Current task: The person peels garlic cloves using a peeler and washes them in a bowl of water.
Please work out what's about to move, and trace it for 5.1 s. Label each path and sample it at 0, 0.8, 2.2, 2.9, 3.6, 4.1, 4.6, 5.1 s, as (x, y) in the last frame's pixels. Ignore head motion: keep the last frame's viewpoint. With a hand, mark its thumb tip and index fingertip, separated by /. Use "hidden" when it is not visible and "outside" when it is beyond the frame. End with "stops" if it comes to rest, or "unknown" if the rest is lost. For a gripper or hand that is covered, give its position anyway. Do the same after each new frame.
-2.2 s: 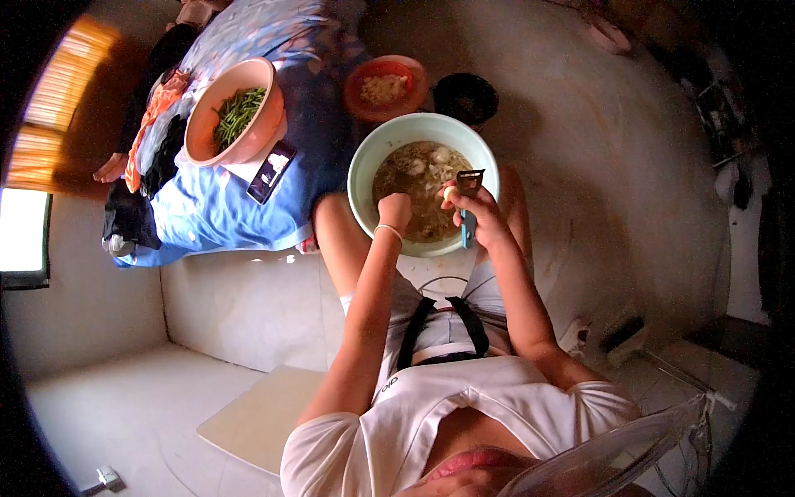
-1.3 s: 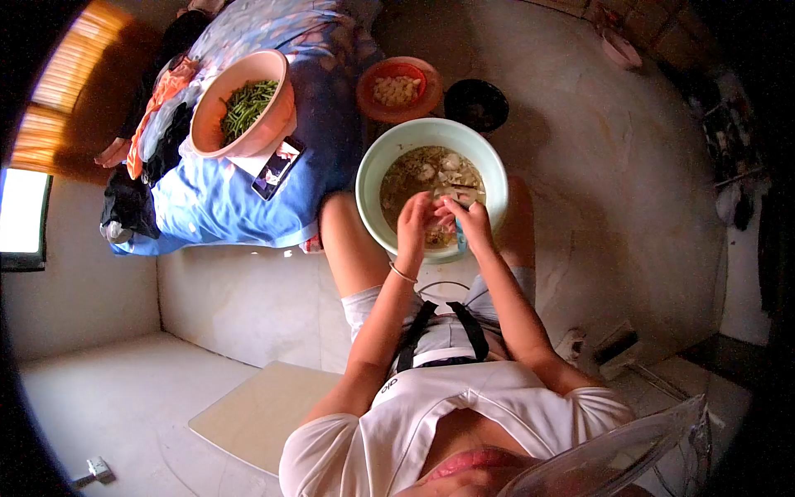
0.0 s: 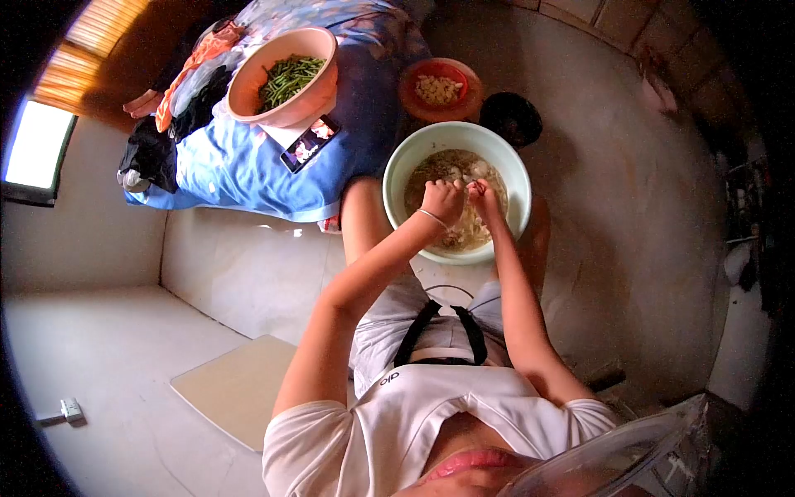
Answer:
blue-handled peeler: hidden hidden (492, 192) (480, 187) (478, 198) (486, 195) (479, 203) (479, 221)
garlic clove: hidden hidden hidden hidden hidden (445, 177) (459, 185) (457, 187)
left hand: (454, 194)/(448, 178) (466, 200)/(457, 200) (447, 139)/(449, 132) (439, 191)/(439, 188) (429, 197)/(429, 195) (443, 169)/(445, 176) (453, 181)/(460, 182) (447, 182)/(460, 179)
right hand: (469, 182)/(467, 183) (471, 177)/(468, 178) (489, 167)/(484, 173) (474, 189)/(481, 189) (477, 198)/(483, 200) (476, 182)/(476, 187) (462, 188)/(463, 189) (473, 200)/(468, 225)

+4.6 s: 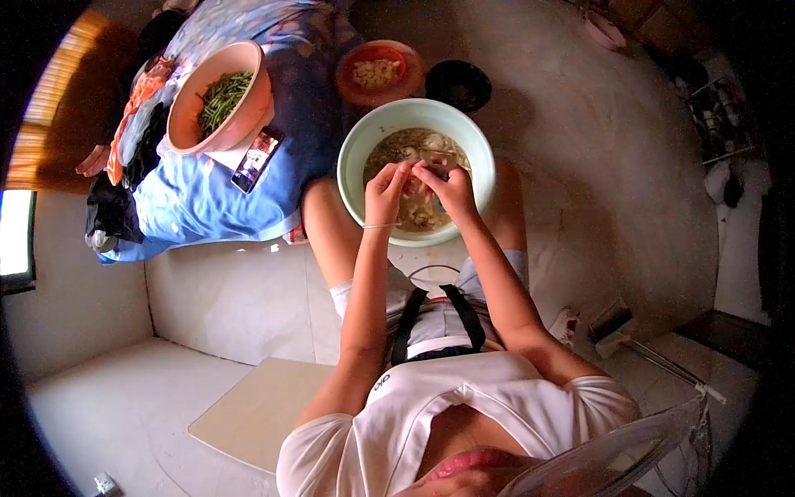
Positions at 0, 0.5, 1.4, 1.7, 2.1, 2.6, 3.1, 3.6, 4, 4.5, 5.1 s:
blue-handled peeler: (439, 178) (441, 198) (446, 210) (444, 211) (444, 209) (441, 201) (450, 205) (457, 191) (433, 189) (431, 193) (432, 200)
garlic clove: (414, 164) (410, 168) (417, 177) (413, 177) (414, 174) (399, 157) (396, 169) stops
left hand: (406, 162)/(414, 161) (399, 164)/(412, 158) (407, 173)/(416, 170) (408, 171)/(415, 171) (404, 165)/(416, 161) (388, 156)/(398, 147) (385, 168)/(393, 162) (384, 166)/(393, 160) (385, 166)/(395, 160) stops
right hand: (417, 167)/(418, 167) (429, 178)/(430, 205) (433, 187)/(441, 226) (433, 188)/(430, 213) (434, 185)/(432, 204) (429, 185)/(426, 187) (433, 194)/(428, 186) (431, 168)/(433, 170) (422, 168)/(420, 176) (416, 175)/(409, 175) (419, 186)/(406, 175)

